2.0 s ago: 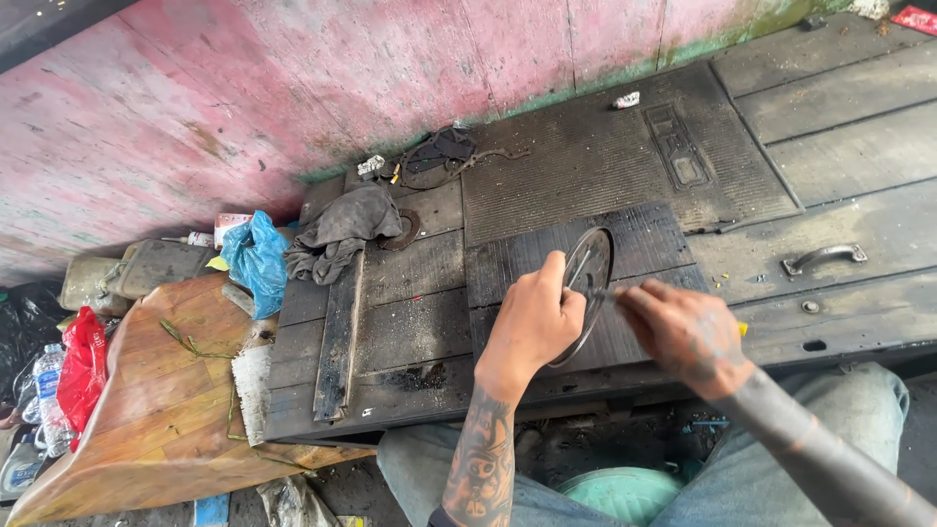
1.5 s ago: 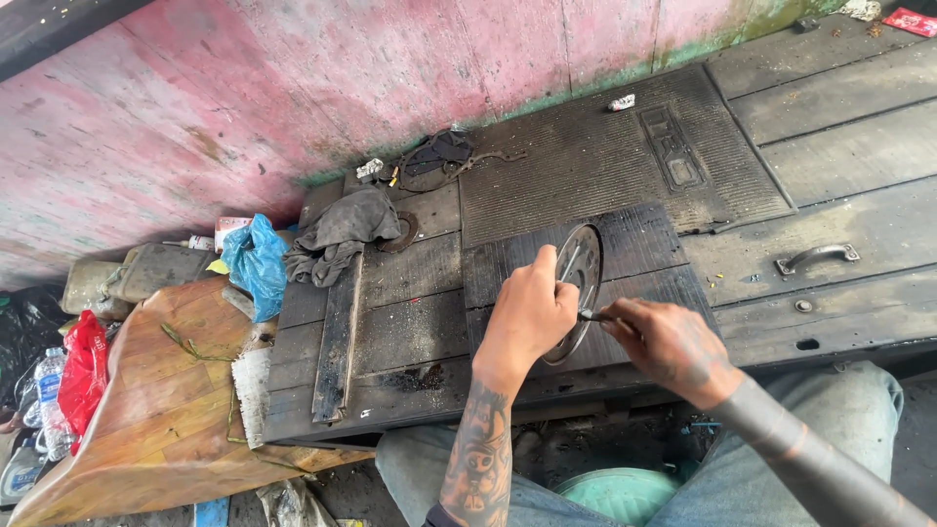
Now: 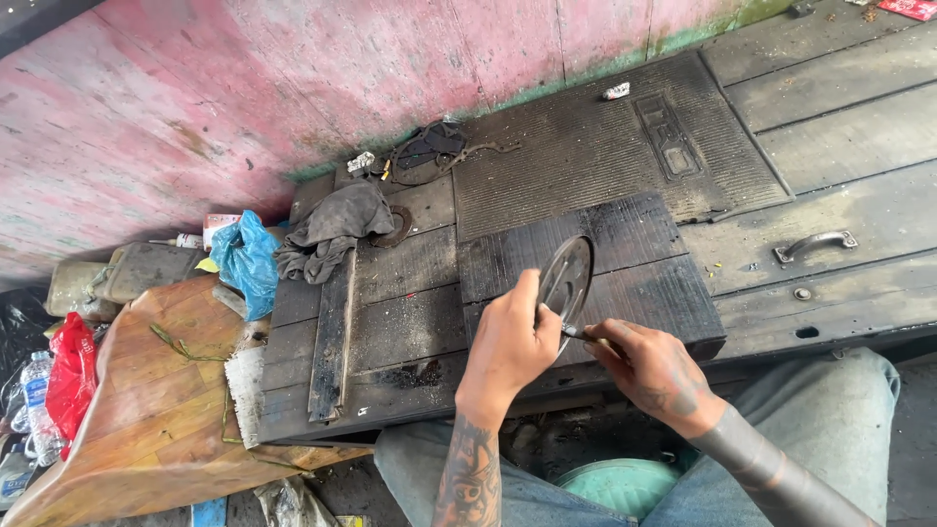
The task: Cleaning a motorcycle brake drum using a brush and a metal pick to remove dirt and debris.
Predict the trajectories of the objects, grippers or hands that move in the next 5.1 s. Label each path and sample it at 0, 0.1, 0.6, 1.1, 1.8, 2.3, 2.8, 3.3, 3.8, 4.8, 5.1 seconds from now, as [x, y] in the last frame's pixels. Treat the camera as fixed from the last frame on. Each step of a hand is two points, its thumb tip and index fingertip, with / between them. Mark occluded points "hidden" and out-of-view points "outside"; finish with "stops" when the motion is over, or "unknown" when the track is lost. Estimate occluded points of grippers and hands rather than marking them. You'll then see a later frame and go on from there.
round metal brake backing plate: [565, 291] [559, 294] [552, 293] [568, 283] [579, 274] [581, 273] [582, 286] [588, 275] [600, 275] [560, 304] [546, 306]
yellow-handled brush: [615, 346] [612, 329] [618, 324] [629, 320] [647, 289] [644, 308] [664, 284] [665, 286] [675, 293] [685, 294] [636, 317]
left hand: [540, 311]/[545, 285] [540, 296]/[541, 258] [550, 333]/[534, 313] [547, 288]/[538, 240] [561, 266]/[550, 205] [569, 313]/[551, 232] [561, 304]/[558, 223] [574, 284]/[569, 205] [579, 295]/[584, 214] [535, 332]/[522, 250] [522, 335]/[497, 266]
right hand: [593, 346]/[592, 341] [601, 333]/[596, 330] [597, 327]/[594, 313] [611, 324]/[606, 321] [628, 291]/[627, 289] [617, 309]/[619, 303] [627, 288]/[629, 290] [625, 292]/[629, 293] [631, 291]/[630, 288] [649, 302]/[652, 299] [602, 348]/[605, 343]

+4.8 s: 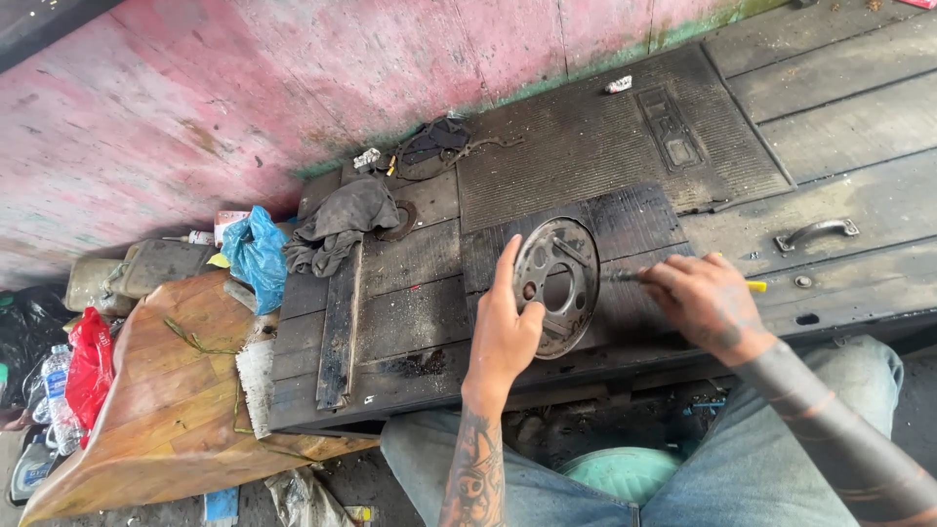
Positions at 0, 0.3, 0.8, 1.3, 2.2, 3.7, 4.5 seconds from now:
round metal brake backing plate: [556, 288] [544, 292] [528, 290] [526, 295] [522, 297] [551, 316] [564, 322]
yellow-handled brush: [682, 281] [634, 304] [654, 256] [617, 327] [673, 285] [587, 254] [662, 245]
left hand: [532, 316]/[519, 237] [520, 319]/[496, 253] [512, 316]/[481, 265] [505, 318]/[475, 284] [504, 326]/[471, 291] [536, 335]/[506, 290] [538, 343]/[521, 312]
right hand: [647, 289]/[650, 287] [601, 335]/[603, 330] [622, 274]/[629, 282] [582, 352]/[582, 347] [638, 295]/[638, 298] [539, 279]/[541, 278] [618, 261]/[618, 248]

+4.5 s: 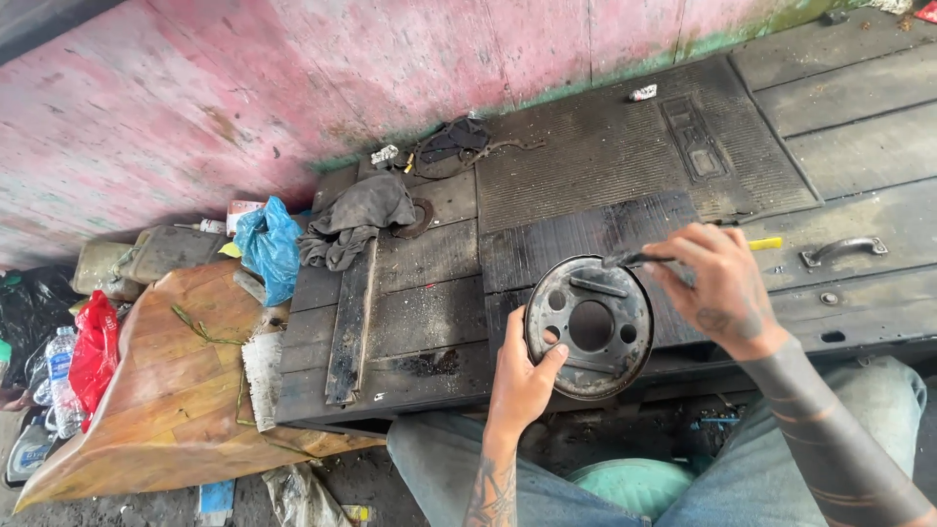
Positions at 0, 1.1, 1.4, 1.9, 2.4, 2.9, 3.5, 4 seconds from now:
round metal brake backing plate: [589, 326] [568, 291] [571, 290] [559, 292] [559, 294] [558, 293] [570, 290] [565, 290]
yellow-handled brush: [693, 253] [675, 285] [680, 293] [736, 264] [615, 253] [600, 265] [641, 227] [671, 261]
left hand: [562, 347]/[544, 315] [540, 309]/[524, 276] [540, 311]/[523, 279] [533, 315]/[518, 295] [535, 317]/[520, 291] [536, 313]/[524, 282] [552, 314]/[532, 282] [544, 314]/[527, 287]
right hand: [646, 267]/[647, 254] [644, 309]/[646, 307] [646, 320]/[647, 312] [692, 270]/[689, 256] [577, 270]/[569, 263] [557, 279]/[552, 275] [607, 236]/[605, 222] [637, 255]/[637, 249]

